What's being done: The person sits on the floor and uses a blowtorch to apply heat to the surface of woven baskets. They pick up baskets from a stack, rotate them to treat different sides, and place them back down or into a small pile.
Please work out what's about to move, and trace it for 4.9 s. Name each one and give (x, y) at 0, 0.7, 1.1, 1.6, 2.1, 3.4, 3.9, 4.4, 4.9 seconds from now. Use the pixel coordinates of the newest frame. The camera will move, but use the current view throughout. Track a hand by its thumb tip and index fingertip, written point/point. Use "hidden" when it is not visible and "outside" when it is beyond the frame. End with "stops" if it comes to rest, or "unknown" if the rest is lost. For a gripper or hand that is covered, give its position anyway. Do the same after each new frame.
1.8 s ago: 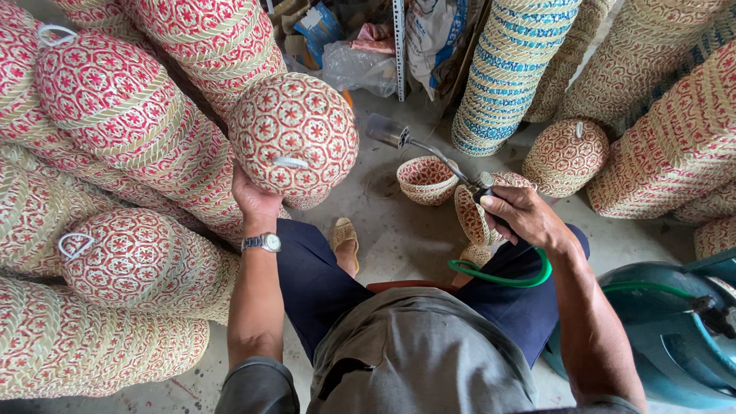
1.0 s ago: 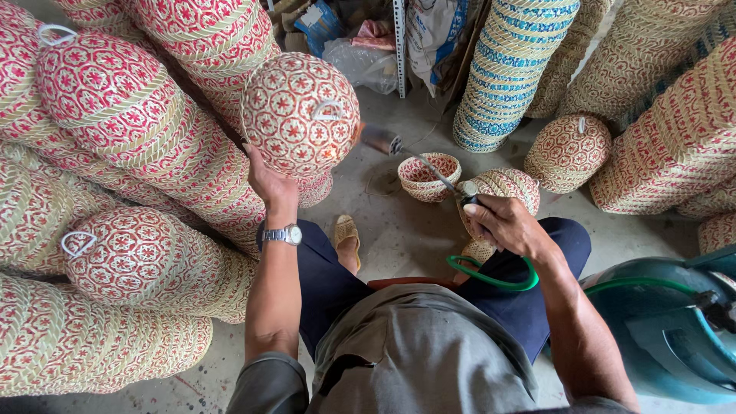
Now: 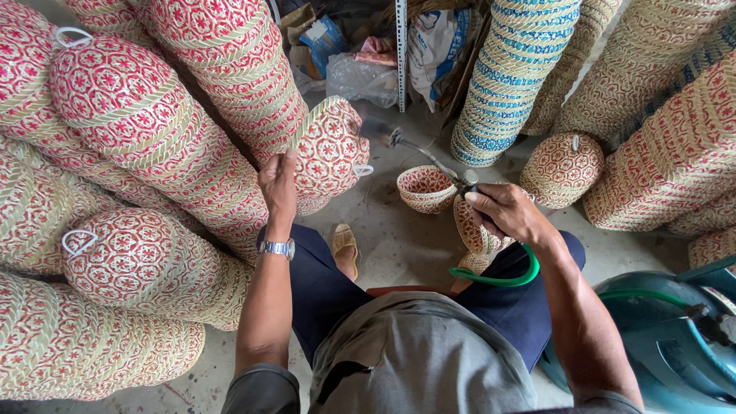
gas blowtorch with green hose: (437, 164) (424, 167) (423, 195) (466, 164) (447, 162) (474, 120) (454, 134) (409, 188) (389, 196)
red-patterned woven dome basket with white loop: (328, 149) (339, 143) (325, 141) (334, 147) (313, 136) (402, 169) (421, 225) (382, 158) (358, 145)
left hand: (288, 151)/(293, 175) (303, 158)/(311, 148) (286, 162)/(299, 150) (286, 152)/(298, 142) (338, 176)/(339, 168) (435, 229)/(434, 205) (377, 199)/(367, 207) (351, 196)/(355, 185) (340, 195)/(328, 176)
right hand: (469, 196)/(480, 219) (449, 201)/(463, 213) (457, 225)/(469, 241) (495, 190)/(498, 214) (476, 195)/(489, 210) (451, 178)/(467, 184) (460, 188)/(479, 185) (433, 223)/(440, 213) (416, 224)/(427, 220)

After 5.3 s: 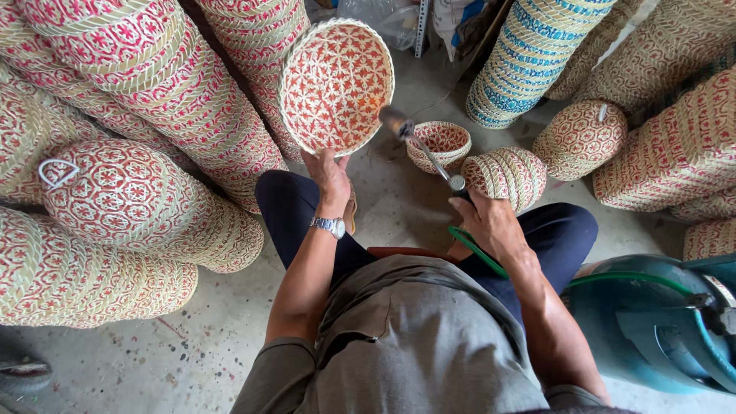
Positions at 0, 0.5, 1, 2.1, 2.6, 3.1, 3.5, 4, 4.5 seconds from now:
gas blowtorch with green hose: (435, 161) (443, 177) (461, 146) (483, 143) (480, 140) (487, 152) (482, 144) (481, 151) (491, 104)
red-patterned woven dome basket with white loop: (337, 89) (326, 92) (346, 96) (365, 129) (362, 129) (369, 132) (376, 139) (343, 98) (253, 99)
left hand: (332, 151)/(308, 136) (326, 152)/(307, 137) (320, 146)/(311, 135) (315, 120)/(315, 131) (318, 104)/(308, 97) (348, 90)/(342, 72) (367, 106)/(353, 84) (281, 110)/(289, 97) (207, 137)/(216, 118)
right hand: (453, 205)/(460, 189) (463, 211)/(473, 208) (480, 188)/(487, 200) (514, 182)/(515, 208) (511, 184)/(512, 209) (525, 191)/(527, 219) (516, 175)/(519, 201) (512, 178)/(519, 206) (516, 151)/(511, 174)

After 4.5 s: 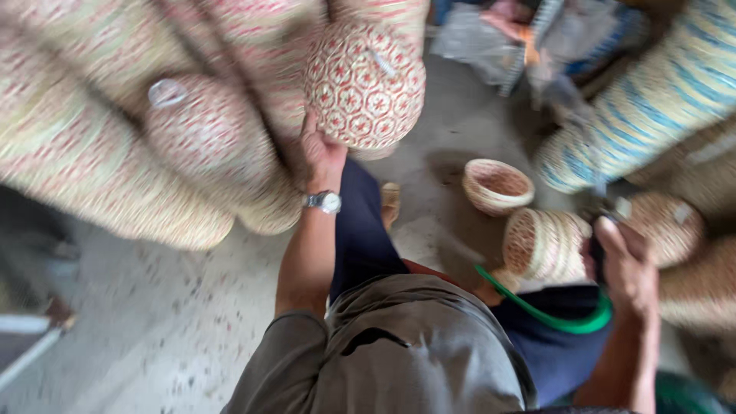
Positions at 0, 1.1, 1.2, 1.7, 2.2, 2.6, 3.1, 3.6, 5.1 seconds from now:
gas blowtorch with green hose: (593, 167) (568, 169) (568, 172) (557, 174) (584, 167) (599, 159) (586, 164) (559, 174) (587, 214)
red-patterned woven dome basket with white loop: (363, 87) (205, 110) (208, 111) (205, 112) (186, 129) stops
red-patterned woven dome basket with white loop: (499, 182) (499, 182) (499, 182) (499, 182) (499, 182) (499, 182) (490, 185) (429, 235) (443, 223)
red-patterned woven dome basket with white loop: (493, 204) (493, 204) (493, 204) (493, 204) (493, 204) (493, 204) (483, 198) (436, 230) (497, 208)
left hand: (307, 108)/(321, 93) (236, 120)/(172, 93) (233, 115)/(170, 86) (227, 112)/(162, 98) (357, 137)/(340, 105) (477, 219)/(483, 200) (482, 223)/(495, 198) (439, 251)/(432, 253) (444, 206)/(442, 212)
right hand: (604, 222)/(589, 243) (583, 224)/(571, 237) (582, 226)/(571, 236) (571, 220)/(560, 231) (584, 212)/(574, 224) (590, 206)/(581, 215) (573, 202)/(571, 213) (548, 212)/(551, 223) (540, 235)/(561, 234)

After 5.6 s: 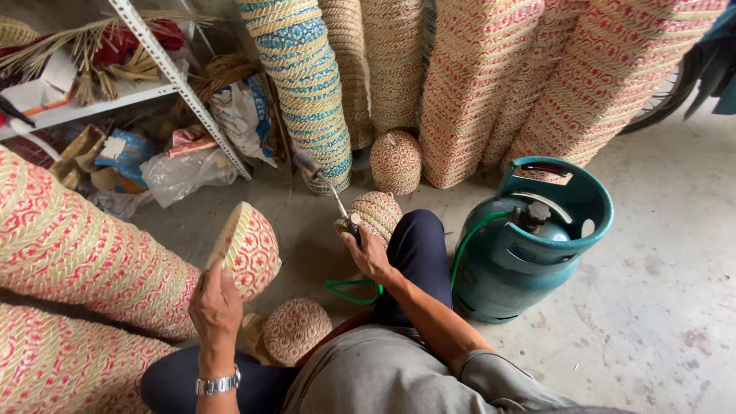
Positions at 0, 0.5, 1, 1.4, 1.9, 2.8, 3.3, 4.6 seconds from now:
gas blowtorch with green hose: (338, 200) (308, 229) (296, 230) (300, 261) (296, 225) (280, 237) (281, 240) (311, 241)
red-patterned woven dome basket with white loop: (246, 252) (162, 258) (155, 258) (149, 248) (149, 265) (172, 268) (192, 251) (170, 247)
left hand: (224, 274)/(220, 262) (74, 299)/(96, 285) (72, 320)/(86, 288) (84, 316)/(93, 285) (39, 314)/(58, 288) (108, 277)/(129, 297) (158, 285)/(171, 282) (124, 306)/(130, 287)
right hand: (343, 236)/(349, 229) (352, 254)/(370, 263) (344, 256)/(363, 265) (343, 272)/(363, 278) (342, 239)/(360, 254) (330, 251)/(349, 250) (327, 253)/(346, 250) (348, 250)/(367, 259)

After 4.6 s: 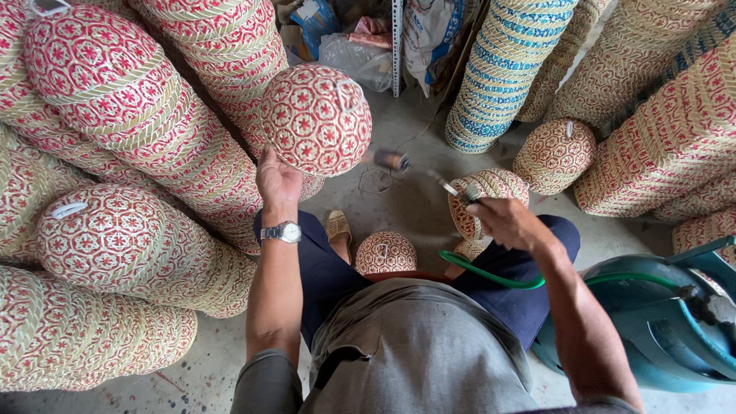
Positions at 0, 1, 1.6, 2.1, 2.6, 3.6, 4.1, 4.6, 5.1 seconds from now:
gas blowtorch with green hose: (440, 181) (447, 153) (424, 116) (471, 103) (443, 122) (382, 182) (414, 178) (404, 184) (436, 170)
red-patterned woven dome basket with white loop: (315, 120) (303, 117) (358, 126) (395, 151) (415, 212) (346, 136) (309, 130) (340, 139) (328, 132)
left hand: (264, 146)/(274, 134) (333, 171)/(336, 162) (361, 190)/(370, 182) (421, 210)/(427, 197) (370, 179)/(364, 191) (339, 186)/(327, 170) (319, 182)/(300, 175) (335, 185)/(323, 177) (314, 182)/(305, 169)
right hand: (471, 208)/(482, 227) (478, 188)/(492, 192) (453, 156)/(467, 158) (445, 167)/(464, 169) (456, 179)/(473, 172) (411, 213)/(424, 207) (438, 224)/(444, 206) (430, 222)/(441, 218) (460, 210)/(467, 215)

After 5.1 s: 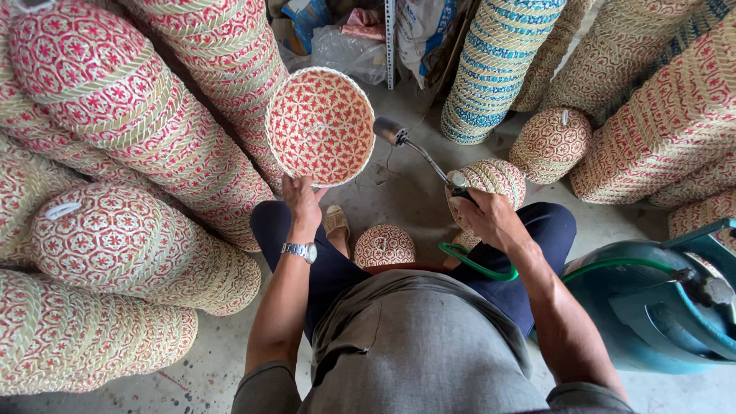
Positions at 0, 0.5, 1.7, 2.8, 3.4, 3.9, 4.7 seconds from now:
gas blowtorch with green hose: (431, 162) (433, 139) (406, 179) (473, 109) (426, 155) (397, 172) (406, 135)
red-patterned woven dome basket with white loop: (321, 127) (339, 133) (359, 126) (403, 165) (342, 146) (282, 137) (58, 215)
left hand: (309, 177)/(299, 165) (313, 172)/(306, 158) (337, 176)/(319, 158) (391, 238)/(391, 192) (326, 170)/(322, 162) (249, 169)/(260, 153) (33, 275)/(45, 283)
right hand: (455, 202)/(462, 207) (451, 182)/(462, 197) (425, 202)/(437, 198) (455, 160)/(464, 170) (461, 198)/(473, 216) (446, 212)/(455, 225) (435, 174)/(439, 193)

